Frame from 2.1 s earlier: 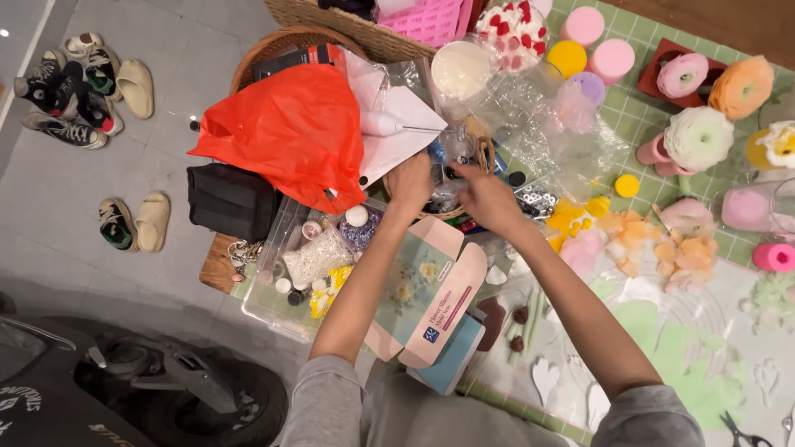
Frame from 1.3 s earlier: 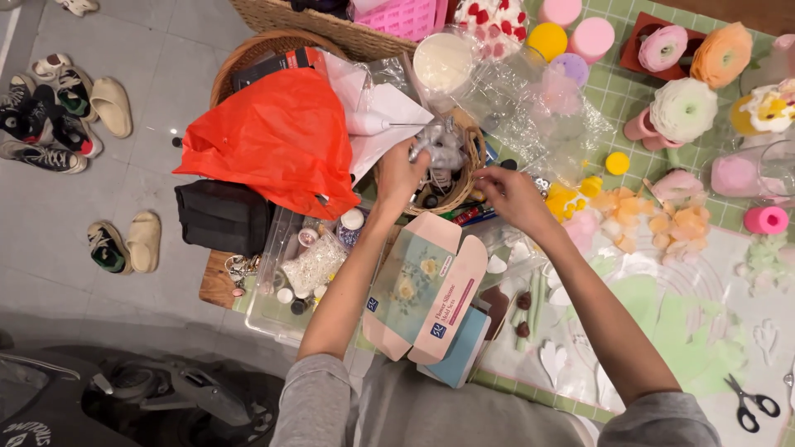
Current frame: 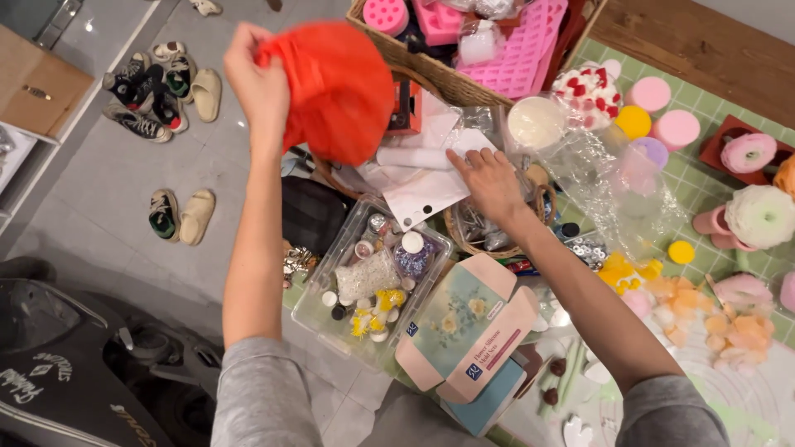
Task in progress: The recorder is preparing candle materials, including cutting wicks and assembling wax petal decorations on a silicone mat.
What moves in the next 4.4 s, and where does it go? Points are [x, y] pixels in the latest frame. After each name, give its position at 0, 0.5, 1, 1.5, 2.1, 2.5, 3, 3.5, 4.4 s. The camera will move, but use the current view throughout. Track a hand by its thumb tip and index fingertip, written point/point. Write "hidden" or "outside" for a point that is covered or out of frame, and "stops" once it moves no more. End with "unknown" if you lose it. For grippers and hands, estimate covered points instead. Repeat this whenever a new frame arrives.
red plastic bag: [329, 89] [360, 113] [395, 113] [355, 103] [343, 100] [357, 91] [391, 108] stops
white punched paper sheet: [422, 180] [433, 149] [446, 138] [427, 130] [413, 115] [408, 94] [364, 118] [366, 113] [400, 163]
left hand: [277, 52]/[275, 41] [346, 65]/[340, 54] [417, 148]/[403, 57] [379, 136]/[381, 116] [363, 133]/[355, 112] [377, 145]/[358, 114] [404, 151]/[394, 137] [389, 130]/[382, 136] [373, 103]/[386, 99]
right hand: [471, 196]/[450, 150] [462, 158]/[456, 160] [464, 153]/[456, 150] [438, 174]/[440, 160] [440, 151]/[436, 153] [382, 139]/[386, 132] [411, 143]/[394, 90] [422, 125]/[397, 96] [564, 246]/[544, 234]

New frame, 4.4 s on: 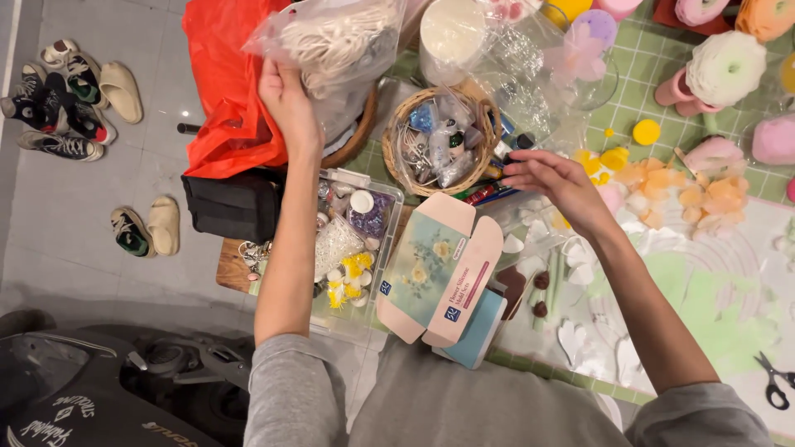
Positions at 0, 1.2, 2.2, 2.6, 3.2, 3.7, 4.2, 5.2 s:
white punched paper sheet: [338, 114] [395, 62] [350, 38] [378, 84] stops
clear zip bag of wicks and metal tabs: [338, 43] [616, 210] [594, 220] [595, 220] [609, 213] [707, 240] [695, 242] [693, 249]
pink floral cardboard box: [437, 269] [437, 269] [437, 269] [437, 269] [437, 269] [437, 269] [473, 260] [420, 199]
left hand: [285, 54]/[298, 44] [431, 99]/[436, 96] [403, 79]/[417, 71] [387, 132]/[406, 123] [450, 142]/[457, 131] [471, 166]/[480, 139] [532, 289]/[535, 273] [453, 215]/[467, 179]
right hand: [532, 165]/[512, 156] [665, 220]/[608, 208] [670, 224]/[620, 205] [671, 224]/[623, 204] [682, 221]/[632, 193] [770, 277]/[737, 242] [775, 274]/[731, 240] [771, 276]/[727, 254]

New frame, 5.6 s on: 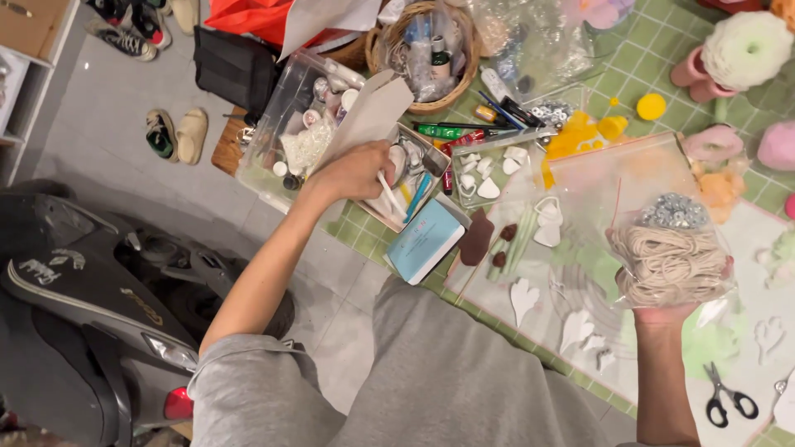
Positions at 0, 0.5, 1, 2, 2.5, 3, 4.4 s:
clear zip bag of wicks and metal tabs: [652, 230] [631, 211] [627, 274] [583, 276] [612, 248] [589, 244] [430, 77]
pink floral cardboard box: [385, 155] [378, 155] [396, 204] stops
white leaf-shaped silicone molds: [389, 186] [381, 196] [417, 223] stops
left hand: [373, 188]/[386, 185] [378, 163]/[393, 157] [549, 227]/[555, 209] [605, 319]/[591, 319] [535, 195]/[563, 206] [476, 180]/[505, 174] [356, 48]/[394, 44]
right hand: [733, 265]/[677, 220] [708, 238]/[654, 202] [701, 263]/[661, 238] [610, 270]/[603, 286] [690, 286]/[673, 323] [622, 328]/[633, 320] [386, 105]/[384, 88]

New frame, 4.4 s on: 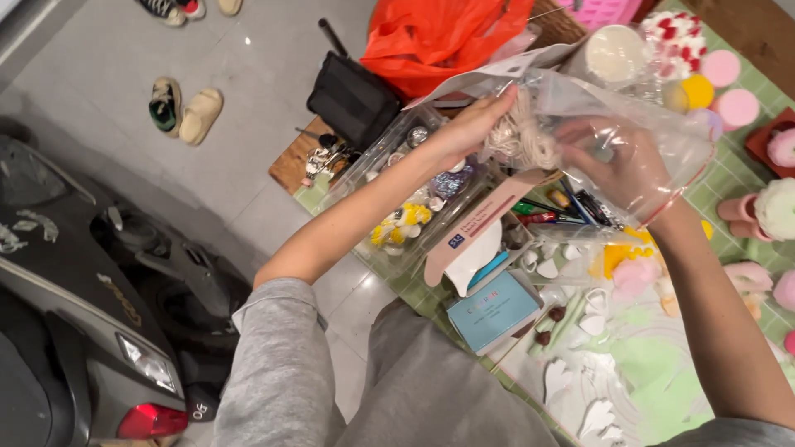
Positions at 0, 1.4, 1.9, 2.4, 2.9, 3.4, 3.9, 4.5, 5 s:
red plastic bag: [441, 37] [441, 37] [441, 37] [441, 37] [436, 9] [448, 3] [446, 2] outside outside
white punched paper sheet: [484, 77] [484, 77] [484, 77] [484, 77] [484, 77] [484, 77] [484, 77] [484, 77] outside
clear zip bag of wicks and metal tabs: [584, 143] [582, 114] [567, 105] [538, 123] [538, 120] [537, 118] [546, 122] [544, 131] [534, 137]
bundle of cream wick string: [537, 147] [581, 101] [594, 98] [546, 127] [553, 137] [550, 138] [552, 147] [569, 148] [561, 170]
small bag of white beads: hidden [399, 155] [394, 171] stops
left hand: [513, 89]/[521, 97] [412, 170]/[396, 135] [441, 172]/[444, 134] [447, 108]/[460, 97] [395, 41]/outside [430, 30]/[427, 5] outside [463, 84]/[477, 42] [382, 5]/outside
right hand: [559, 153]/[559, 137] [602, 109]/[610, 90] [613, 110]/[624, 87] [555, 143]/[577, 124] [566, 158]/[586, 142] [562, 159]/[578, 142] [567, 172]/[582, 150] [585, 175]/[604, 150] [579, 199]/[591, 170]

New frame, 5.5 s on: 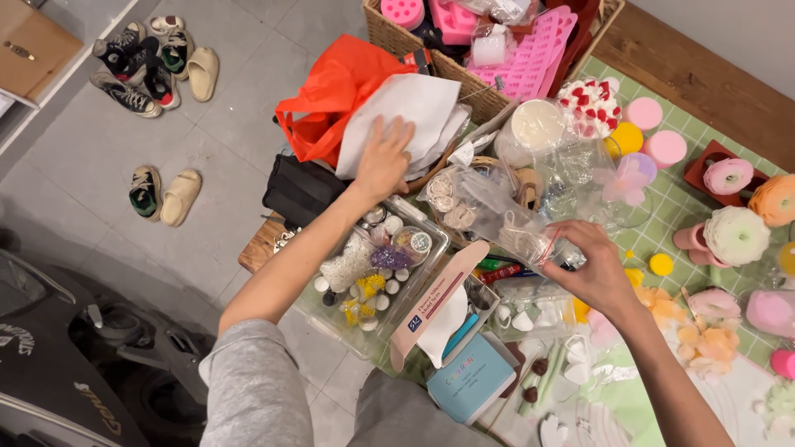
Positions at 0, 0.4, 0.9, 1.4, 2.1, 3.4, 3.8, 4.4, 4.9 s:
white punched paper sheet: [400, 118] [397, 112] [361, 90] [375, 104] [364, 126] hidden hidden hidden hidden
clear zip bag of wicks and metal tabs: [491, 214] [493, 213] [491, 213] [485, 199] [462, 169] [561, 187] [561, 187] hidden hidden
bundle of cream wick string: [524, 238] [524, 239] [527, 234] [543, 215] [599, 213] outside outside [650, 442] outside
left hand: [403, 178]/[400, 164] [406, 150]/[405, 146] [385, 136]/[379, 126] [407, 152]/[398, 130] [432, 153]/[436, 137] outside outside outside/[646, 442] outside
right hand: [544, 264]/[550, 236] [546, 267]/[552, 239] [549, 262]/[554, 235] [554, 227]/[559, 204] [632, 238]/[623, 227] outside outside outside/[629, 443] outside

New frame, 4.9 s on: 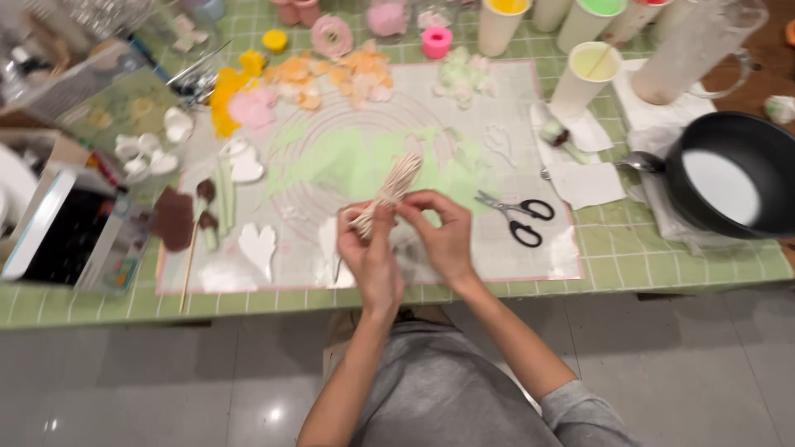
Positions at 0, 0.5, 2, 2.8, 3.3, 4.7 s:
bundle of cream wick string: [386, 196] [368, 201] [377, 234] [381, 230] [380, 231] [419, 240]
left hand: [375, 211]/[369, 211] [367, 234]/[369, 213] [357, 250]/[355, 243] [363, 245]/[366, 234] [366, 246]/[362, 238] [141, 241]/[157, 226]
right hand: [399, 212]/[402, 205] [384, 220]/[388, 206] [398, 244]/[402, 220] [394, 252]/[399, 222] [394, 255]/[390, 223] [458, 230]/[435, 206]

